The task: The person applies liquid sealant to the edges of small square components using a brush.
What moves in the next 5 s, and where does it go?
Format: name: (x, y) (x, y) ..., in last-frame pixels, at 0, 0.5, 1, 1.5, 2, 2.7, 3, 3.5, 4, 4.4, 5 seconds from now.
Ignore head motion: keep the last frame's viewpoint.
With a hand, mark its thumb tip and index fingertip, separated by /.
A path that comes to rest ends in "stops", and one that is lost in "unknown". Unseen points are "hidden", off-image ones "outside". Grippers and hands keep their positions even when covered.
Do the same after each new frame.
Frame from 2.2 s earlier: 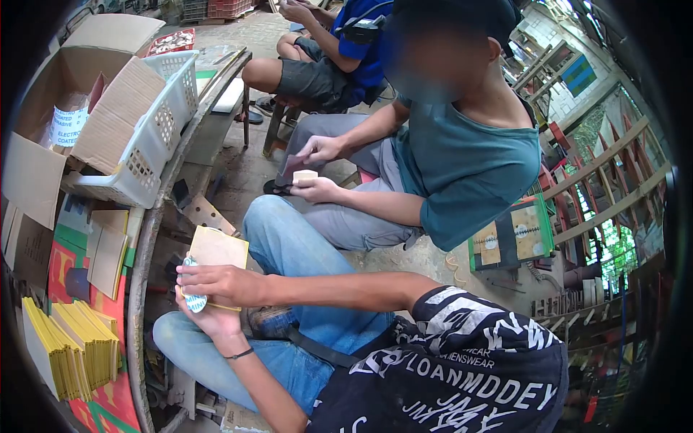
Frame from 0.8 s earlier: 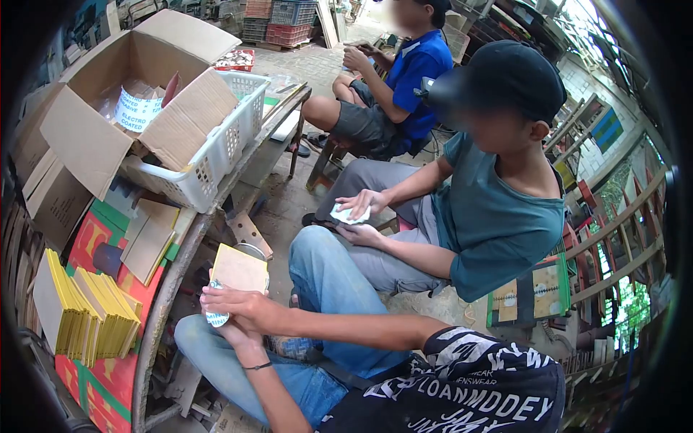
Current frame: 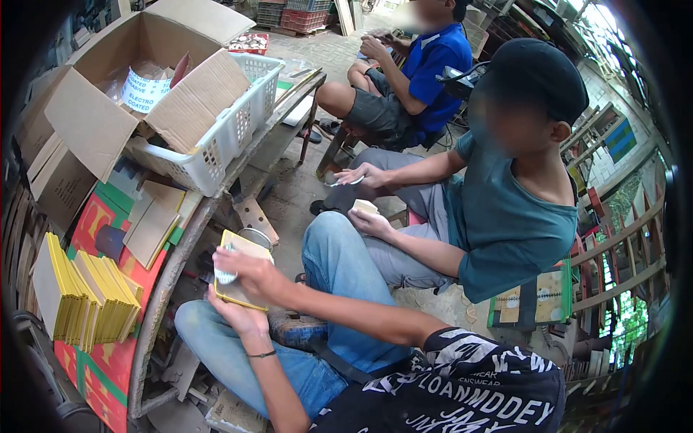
yellow-edged square wooden board: (244, 270) (242, 277) (243, 268) (241, 264) (249, 269) (244, 283) (243, 289) (237, 283) (231, 291) (239, 287) (239, 286)
brown sandpaper piece with blue-white printed back: (225, 268) (230, 257) (231, 276) (224, 283) (259, 222) (243, 277) (249, 309) (261, 315) (253, 318) (231, 274) (235, 282)
left hand: (208, 286)/(220, 261) (212, 285)/(227, 262) (209, 286)/(225, 261) (206, 288)/(220, 262) (223, 291)/(236, 262) (221, 288)/(235, 264) (210, 283)/(236, 261) (226, 284)/(229, 268) (216, 291)/(218, 271) (235, 285)/(225, 270) (224, 283)/(236, 273)
right hand: (222, 267)/(214, 264) (242, 263)/(222, 253) (242, 275)/(220, 270) (236, 281)/(213, 279) (260, 235)/(254, 226) (249, 299)/(237, 280) (259, 337)/(244, 314) (266, 328)/(253, 302) (257, 329)/(245, 306) (236, 286)/(229, 264) (248, 302)/(237, 277)

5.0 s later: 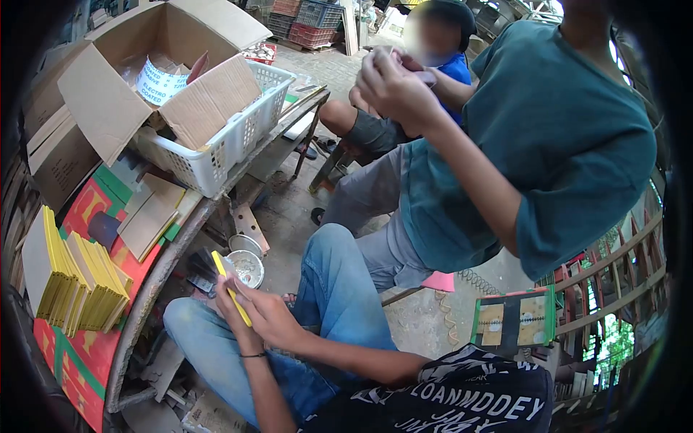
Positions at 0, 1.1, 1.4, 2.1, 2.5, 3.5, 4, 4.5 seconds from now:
yellow-edged square wooden board: (232, 288) (228, 282) (224, 280) (237, 289) (237, 288) (232, 290) (219, 294) (215, 291)
brown sandpaper piece with blue-white printed back: (232, 281) (237, 301) (219, 265) (232, 287) (232, 287) (214, 257) (203, 274) (201, 287)
left hand: (218, 283)/(230, 275) (221, 283)/(226, 273) (225, 283)/(216, 268) (226, 281)/(222, 267) (225, 280)/(229, 268) (220, 280)/(222, 264) (217, 285)/(204, 271) (200, 285)/(207, 271)
right hand: (243, 303)/(233, 278) (243, 313)/(235, 289) (227, 283)/(220, 259) (243, 304)/(232, 277) (241, 302)/(233, 272) (223, 274)/(218, 253) (214, 294)/(207, 267) (217, 311)/(209, 290)

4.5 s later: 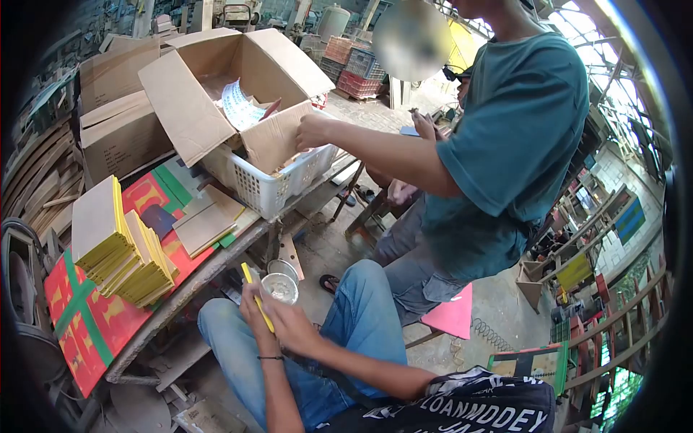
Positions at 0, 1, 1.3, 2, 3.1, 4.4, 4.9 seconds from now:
yellow-edged square wooden board: (258, 298) (245, 294) (251, 301) (261, 302) (271, 303) stops
brown sandpaper piece with blue-white printed back: (256, 286) (257, 318) (235, 268) (254, 261) (280, 264) (287, 275) (294, 262)
left hand: (246, 289)/(254, 279) (228, 285)/(243, 281) (232, 291)/(247, 282) (243, 288)/(265, 272) (249, 291)/(265, 276) (263, 288)/(282, 268) (264, 285)/(279, 270)
right hand: (266, 309)/(261, 290) (261, 322)/(252, 305) (240, 282)/(236, 265) (260, 279)/(255, 256) (284, 285)/(280, 267) (290, 292)/(289, 269) (283, 288)/(292, 259)

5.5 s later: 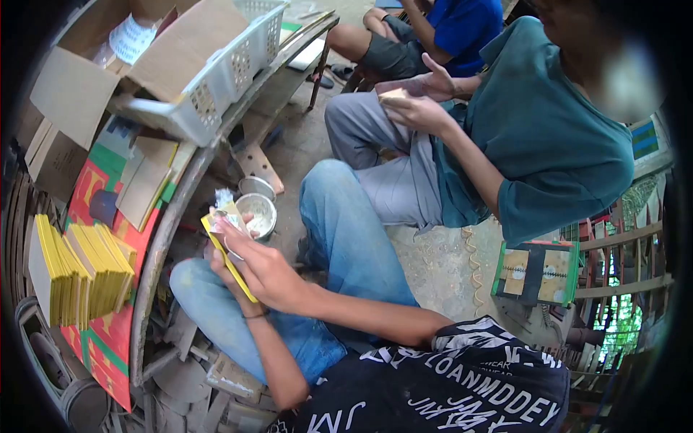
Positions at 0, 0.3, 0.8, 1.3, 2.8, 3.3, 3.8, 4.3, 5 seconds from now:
yellow-edged square wooden board: (231, 254) (232, 256) (231, 261) (231, 256) (239, 243) (245, 244) (252, 248) (254, 251) (255, 254)
brown sandpaper piece with blue-white printed back: (225, 227) (217, 224) (213, 217) (269, 188) (273, 191) (256, 201) (248, 207) (246, 211) (239, 216)
left hand: (212, 248)/(230, 214) (212, 254)/(229, 221) (220, 254)/(230, 217) (201, 263)/(212, 208) (201, 249)/(221, 210) (205, 248)/(225, 219) (214, 236)/(240, 212) (226, 231)/(241, 207) (230, 231)/(241, 212)
right hand: (235, 255)/(223, 225) (237, 246)/(224, 224) (229, 249)/(219, 220) (280, 189)/(276, 189) (285, 181)/(278, 183) (265, 217)/(256, 205) (259, 222)/(245, 206) (257, 228)/(242, 207) (254, 230)/(239, 212)

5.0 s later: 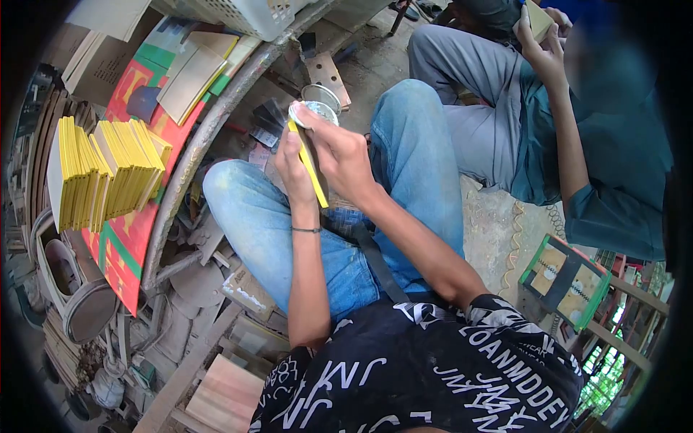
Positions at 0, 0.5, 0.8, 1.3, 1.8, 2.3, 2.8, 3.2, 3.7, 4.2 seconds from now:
brown sandpaper piece with blue-white printed back: (300, 115) (289, 135) (291, 136) (302, 114) (300, 114) (298, 119) (298, 120) (345, 101) (339, 99) (333, 99)
left hand: (286, 132)/(303, 114) (283, 134)/(300, 115) (284, 141)/(296, 117) (272, 142)/(294, 113) (271, 145)/(295, 116) (268, 147)/(291, 117) (267, 149)/(291, 117) (249, 152)/(289, 112) (245, 153)/(279, 113) (245, 151)/(282, 113)
right hand: (315, 135)/(301, 111) (314, 139)/(295, 116) (311, 141)/(294, 118) (314, 133)/(300, 110) (318, 129)/(307, 107) (313, 135)/(301, 112) (313, 142)/(296, 119) (350, 103)/(364, 74) (336, 107)/(343, 80) (338, 106)/(337, 92)

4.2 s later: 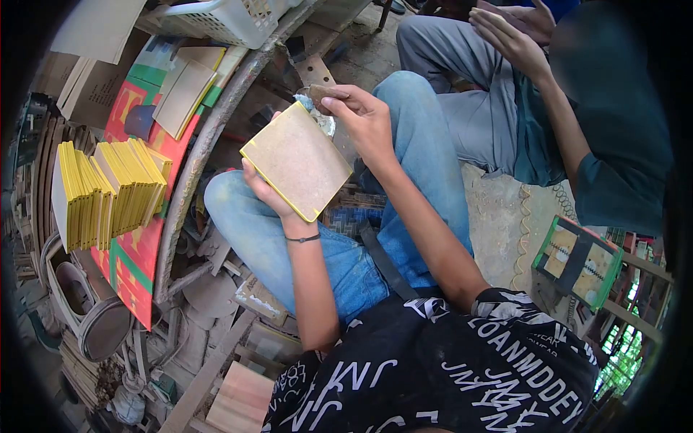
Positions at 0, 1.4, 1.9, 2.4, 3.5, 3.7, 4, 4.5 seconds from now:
yellow-edged square wooden board: (297, 161) (320, 154) (320, 160) (318, 160) (316, 161) (315, 161) (314, 162) (310, 167)
brown sandpaper piece with blue-white printed back: (323, 99) (311, 111) (311, 125) (307, 122) (305, 121) (307, 120) (304, 119) (302, 125)
left hand: (241, 158)/(274, 117) (292, 143)/(304, 111) (303, 141)/(304, 107) (313, 146)/(302, 111) (300, 143)/(299, 112) stops
right hand: (328, 104)/(326, 91) (322, 121)/(314, 104) (323, 121)/(312, 98) (317, 122)/(307, 99) (314, 121)/(304, 100) (314, 121)/(302, 102) stops

